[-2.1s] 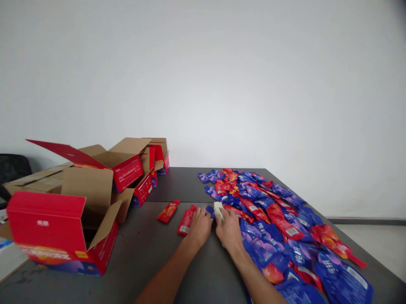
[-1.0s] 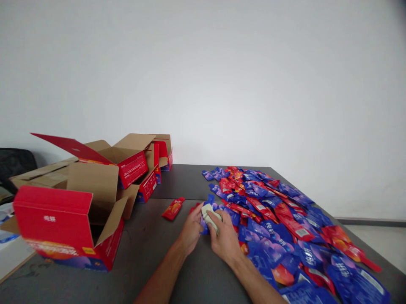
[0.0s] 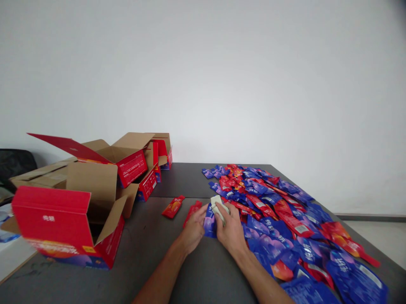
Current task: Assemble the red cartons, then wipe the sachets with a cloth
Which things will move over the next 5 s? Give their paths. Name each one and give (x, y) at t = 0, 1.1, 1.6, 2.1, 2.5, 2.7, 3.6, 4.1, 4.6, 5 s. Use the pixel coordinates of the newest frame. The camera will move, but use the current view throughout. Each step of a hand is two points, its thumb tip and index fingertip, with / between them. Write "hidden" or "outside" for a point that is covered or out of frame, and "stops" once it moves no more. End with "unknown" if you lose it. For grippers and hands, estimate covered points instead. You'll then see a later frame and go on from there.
white cloth: (218, 206) (203, 221) (212, 213) (217, 215) (219, 216) (223, 212) (224, 212) (218, 214) (207, 218) (217, 211)
blue sachet: (210, 221) (207, 205) (204, 224) (210, 209) (188, 207) (183, 213) stops
blue sachet: hidden hidden hidden hidden (215, 205) (215, 205) (209, 216) (204, 212) (207, 205) (210, 222)
red sachet: (192, 212) (192, 212) (192, 212) (192, 212) (177, 213) (178, 209) stops
left hand: (208, 235)/(214, 205) (200, 207)/(206, 209) (204, 210)/(208, 209) (211, 222)/(212, 208) (193, 218)/(197, 208) (204, 219)/(209, 208) (220, 223)/(216, 220) (201, 220)/(206, 215) (207, 223)/(206, 200) (209, 235)/(214, 204)
right hand: (218, 215)/(216, 205) (203, 230)/(197, 218) (212, 220)/(208, 210) (220, 221)/(215, 214) (222, 219)/(218, 213) (224, 216)/(223, 210) (227, 213)/(224, 208) (220, 215)/(217, 209) (210, 225)/(203, 215) (217, 215)/(214, 206)

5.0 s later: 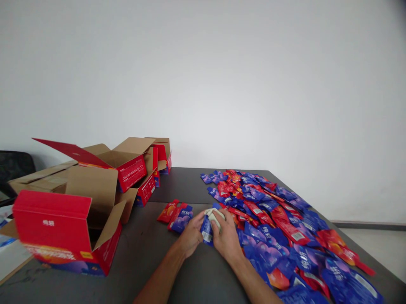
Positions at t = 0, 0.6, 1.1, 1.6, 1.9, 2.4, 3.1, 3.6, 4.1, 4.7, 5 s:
white cloth: (214, 217) (205, 223) (213, 215) (211, 215) (214, 214) (211, 217) (204, 223) (217, 212) (203, 228) (212, 221) (220, 220)
blue sachet: (207, 228) (205, 211) (204, 227) (205, 227) (208, 224) (202, 216) (205, 216) (210, 229) (208, 216) (202, 219) (201, 216)
left hand: (206, 241)/(211, 210) (203, 233)/(204, 203) (203, 235)/(209, 209) (204, 237)/(212, 212) (206, 238)/(212, 210) (200, 230)/(201, 205) (203, 215)/(205, 208) (203, 211)/(212, 209) (201, 213)/(205, 209) (200, 222)/(201, 209) (214, 236)/(219, 227)
right hand: (215, 221)/(212, 212) (208, 231)/(202, 221) (215, 222)/(211, 213) (213, 223)/(209, 213) (215, 222)/(212, 212) (212, 224)/(210, 214) (206, 231)/(200, 221) (217, 220)/(216, 210) (206, 237)/(198, 228) (216, 229)/(211, 221) (223, 223)/(220, 216)

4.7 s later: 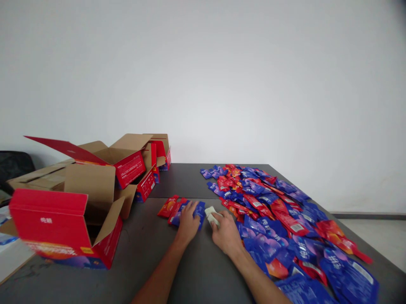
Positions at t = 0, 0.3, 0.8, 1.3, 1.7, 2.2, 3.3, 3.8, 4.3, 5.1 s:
white cloth: (211, 215) (220, 214) (228, 211) (221, 218) (218, 230) (208, 221) (212, 213) (208, 216) (211, 211) (209, 222)
red sachet: (232, 235) (232, 235) (231, 236) (211, 219) (208, 212) (204, 208) (204, 218) (201, 214) (203, 222) (197, 208)
left hand: (200, 216)/(201, 203) (213, 230)/(218, 220) (226, 238)/(232, 231) (207, 224)/(207, 210) (208, 221)/(208, 219) (207, 224)/(205, 203) (204, 216)/(205, 201) (201, 208)/(202, 203) (199, 205)/(209, 206) (199, 213)/(198, 201)
right hand: (215, 223)/(210, 215) (222, 217)/(219, 210) (229, 214)/(227, 209) (222, 219)/(220, 213) (216, 222)/(212, 217) (208, 224)/(203, 218) (211, 219)/(207, 209) (209, 219)/(206, 209) (211, 217)/(208, 208) (211, 225)/(211, 216)

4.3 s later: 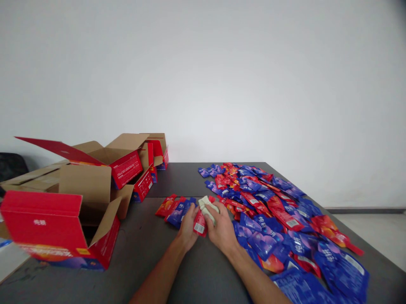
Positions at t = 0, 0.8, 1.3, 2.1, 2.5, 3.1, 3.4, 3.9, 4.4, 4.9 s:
white cloth: (207, 209) (205, 220) (213, 242) (213, 242) (213, 242) (215, 246) (209, 243) (209, 243) (205, 213) (217, 218)
red sachet: (200, 220) (194, 206) (183, 206) (161, 207) stops
red sachet: (165, 206) (165, 206) (165, 206) (146, 202) stops
left hand: (196, 203)/(207, 205) (196, 212)/(195, 200) (187, 218)/(182, 204) (185, 212)/(182, 199) (223, 216)/(218, 201) (213, 220)/(217, 219) (205, 217)/(209, 218) (207, 226)/(204, 221) (206, 212)/(201, 203) (208, 206)/(207, 201)
right hand: (208, 215)/(205, 206) (208, 223)/(209, 214) (191, 235)/(191, 226) (188, 215)/(188, 204) (234, 204)/(239, 190) (222, 217)/(218, 205) (218, 214)/(214, 203) unknown

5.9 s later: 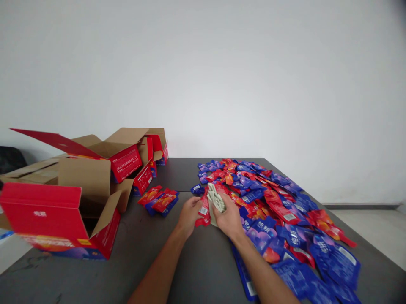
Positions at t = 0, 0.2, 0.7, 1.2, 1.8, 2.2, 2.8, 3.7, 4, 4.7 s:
white cloth: (215, 203) (205, 206) (211, 202) (215, 202) (204, 210) (217, 202) (218, 205) (210, 210) (208, 206) (202, 213)
red sachet: (203, 212) (199, 219) (201, 214) (201, 211) (195, 210) (202, 210) (179, 198) (175, 201) stops
red sachet: hidden hidden hidden hidden hidden hidden (203, 218) (198, 212) (199, 215) (204, 200)
left hand: (203, 203)/(204, 201) (206, 217)/(206, 198) (207, 223)/(211, 200) (205, 209)/(208, 199) (198, 197)/(205, 199) (202, 202)/(210, 204) (185, 203)/(187, 195) (202, 218)/(204, 199) (201, 224)/(207, 196) (200, 218)/(204, 196)
right hand: (215, 206)/(215, 194) (208, 214)/(203, 202) (213, 208)/(208, 198) (215, 204)/(213, 196) (203, 212)/(200, 203) (216, 204)/(214, 195) (218, 206)/(215, 199) (210, 212)/(205, 204) (212, 212)/(207, 200) (204, 217)/(197, 207)

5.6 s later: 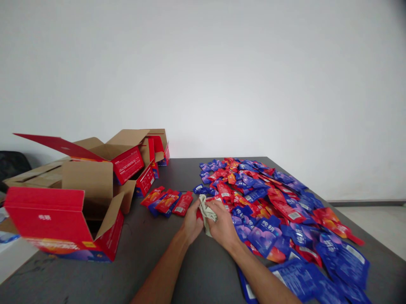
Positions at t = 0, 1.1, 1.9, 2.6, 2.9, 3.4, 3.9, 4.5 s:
white cloth: (207, 211) (217, 209) (219, 206) (205, 214) (215, 206) (205, 216) (208, 213) (212, 208)
red sachet: (200, 213) (186, 198) (182, 206) stops
blue sachet: (205, 203) (205, 203) (210, 209) (206, 198) (206, 216) (204, 199) (198, 213) (202, 215)
left hand: (202, 198)/(208, 197) (189, 201)/(187, 192) (209, 212)/(211, 210) (203, 200)/(204, 199) (210, 207)/(212, 203) (201, 199)/(201, 199) (200, 200)/(199, 197) (204, 201)/(209, 199)
right hand: (211, 216)/(203, 203) (219, 209)/(214, 206) (220, 207)/(217, 203) (209, 216)/(202, 207) (219, 210)/(214, 197) (209, 220)/(200, 212) (209, 215)/(204, 205) (216, 211)/(211, 199)

